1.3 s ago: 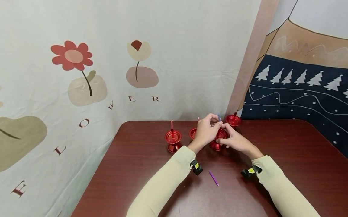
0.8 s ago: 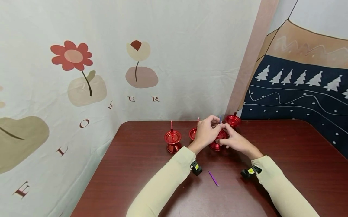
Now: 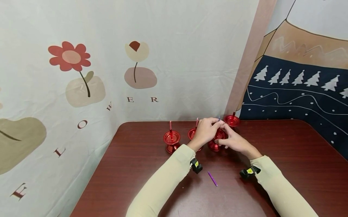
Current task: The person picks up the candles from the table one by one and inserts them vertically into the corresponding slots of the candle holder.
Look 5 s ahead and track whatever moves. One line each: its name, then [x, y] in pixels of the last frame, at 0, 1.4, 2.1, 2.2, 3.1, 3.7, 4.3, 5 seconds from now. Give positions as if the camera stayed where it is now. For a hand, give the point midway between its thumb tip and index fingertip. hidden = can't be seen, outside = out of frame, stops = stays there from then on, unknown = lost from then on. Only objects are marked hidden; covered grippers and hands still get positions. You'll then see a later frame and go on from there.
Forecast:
purple candle: [213, 179] [213, 179] [213, 179] [213, 179] [217, 176] [223, 175] [226, 178] [225, 178]
left hand: [218, 122] [209, 140] [209, 166] [208, 172] [213, 183] [215, 180] stops
right hand: [212, 134] [212, 135] [220, 131] [222, 131] [238, 122] [234, 123] [232, 124] [230, 121]

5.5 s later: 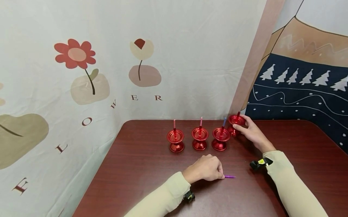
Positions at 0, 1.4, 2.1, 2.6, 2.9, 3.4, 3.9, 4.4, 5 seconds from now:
purple candle: [229, 177] [228, 155] [229, 153] [229, 151] [230, 146] [236, 136] [243, 127] [243, 121] [246, 115]
red metal candle holder: [236, 124] [238, 129] [239, 133] [239, 135] [240, 135] [240, 135] [242, 135] stops
left hand: [218, 179] [219, 159] [220, 158] [221, 155] [223, 152] [230, 142] [237, 131] [239, 123] [241, 118]
right hand: [233, 119] [236, 125] [236, 130] [237, 132] stops

